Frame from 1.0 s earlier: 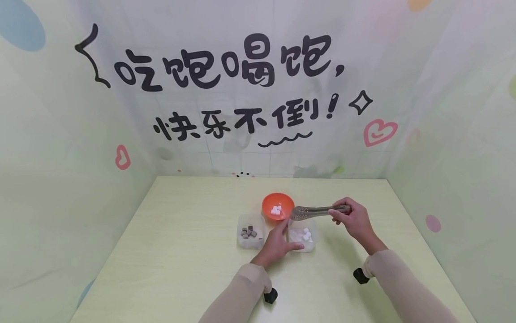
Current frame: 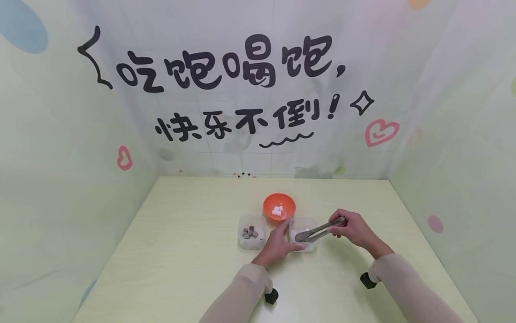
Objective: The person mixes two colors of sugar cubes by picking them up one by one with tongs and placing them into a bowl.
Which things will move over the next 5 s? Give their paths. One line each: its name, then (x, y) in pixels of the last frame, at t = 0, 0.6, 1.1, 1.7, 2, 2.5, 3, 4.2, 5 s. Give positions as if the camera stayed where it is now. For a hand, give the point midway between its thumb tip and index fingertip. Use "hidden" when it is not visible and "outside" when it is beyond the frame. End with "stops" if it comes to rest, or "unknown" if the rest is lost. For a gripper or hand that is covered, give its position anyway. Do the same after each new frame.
metal tongs: (319, 230) (317, 231) (321, 225) (322, 213) (320, 209) (315, 201) (312, 200) (321, 209) (323, 224)
white sugar cube: hidden hidden (297, 236) (296, 221) (293, 216) (289, 205) (286, 203) (281, 216) (281, 216)
right hand: (322, 226) (319, 228) (324, 221) (326, 210) (324, 206) (319, 199) (316, 198) (325, 207) (326, 221)

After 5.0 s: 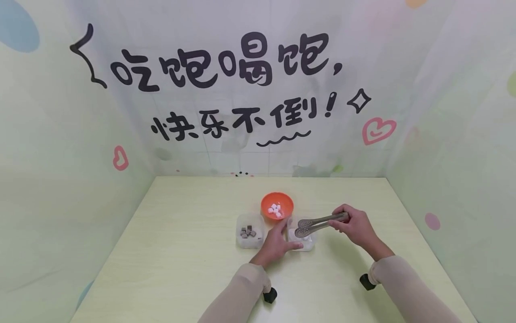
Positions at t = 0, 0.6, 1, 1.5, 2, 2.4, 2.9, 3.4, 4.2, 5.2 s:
metal tongs: (321, 223) (318, 224) (317, 225) (318, 223) (321, 215) (320, 208) (313, 201) (308, 199) (312, 201) (321, 222)
white sugar cube: hidden hidden hidden (300, 233) (297, 224) (293, 215) (287, 206) (282, 203) (280, 210) hidden
right hand: (323, 220) (318, 223) (316, 223) (320, 219) (324, 212) (324, 205) (316, 199) (311, 198) (317, 200) (324, 218)

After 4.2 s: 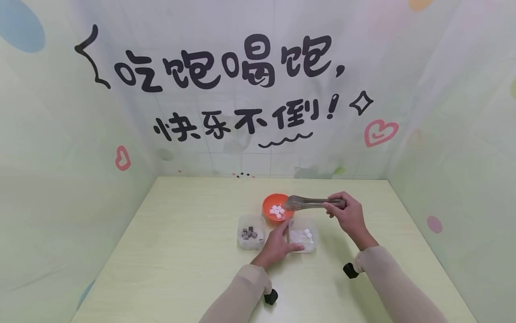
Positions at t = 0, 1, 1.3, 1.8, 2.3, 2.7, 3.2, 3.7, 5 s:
metal tongs: (314, 203) (323, 223) (324, 223) (323, 223) stops
right hand: (319, 202) (326, 219) (326, 220) (325, 218) (322, 217) stops

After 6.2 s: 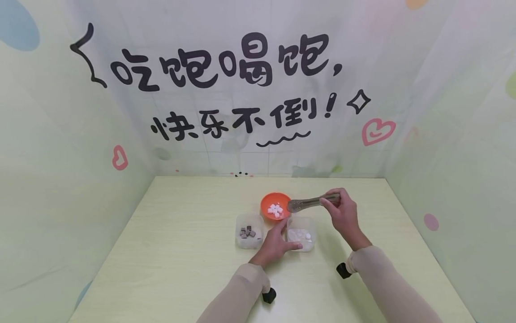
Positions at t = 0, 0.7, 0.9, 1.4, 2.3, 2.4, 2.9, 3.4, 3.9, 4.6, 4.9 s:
metal tongs: (313, 202) (306, 200) (305, 200) (313, 203) (318, 221) (319, 222) (319, 224) (318, 226) (317, 226) (318, 222) (318, 220)
white sugar cube: (290, 210) (283, 207) (279, 212) hidden hidden hidden hidden hidden hidden hidden hidden
right hand: (316, 197) (309, 195) (309, 196) (318, 198) (322, 209) (322, 210) (319, 212) (316, 216) (316, 216) (319, 211) (319, 211)

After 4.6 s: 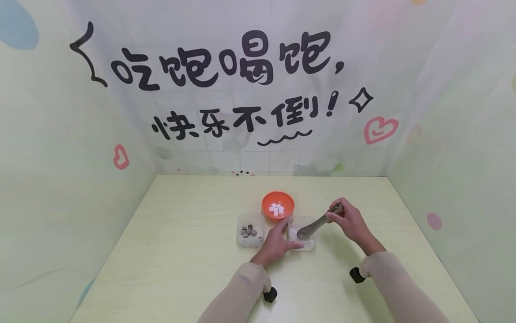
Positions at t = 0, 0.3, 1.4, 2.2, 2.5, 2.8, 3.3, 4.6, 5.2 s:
metal tongs: (319, 222) (319, 220) (320, 219) (320, 206) (317, 202) (312, 200) (308, 198) (319, 213) (320, 224)
white sugar cube: (300, 237) (299, 236) (299, 232) (296, 217) (293, 212) (289, 209) (283, 214) hidden hidden
right hand: (321, 211) (321, 211) (321, 209) (324, 199) (322, 196) (317, 193) (313, 192) (324, 205) (324, 214)

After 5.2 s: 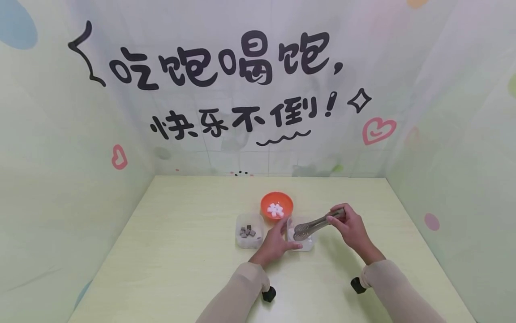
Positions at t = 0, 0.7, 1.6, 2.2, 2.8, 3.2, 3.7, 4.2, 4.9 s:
metal tongs: (318, 223) (319, 225) (317, 222) (317, 221) (316, 223) (317, 222) (317, 219) (321, 210) (318, 201)
white sugar cube: hidden hidden hidden hidden hidden (303, 235) (300, 232) (300, 221) (294, 210)
right hand: (322, 214) (321, 217) (315, 217) (316, 215) (313, 216) (313, 216) (318, 212) (326, 202) (321, 194)

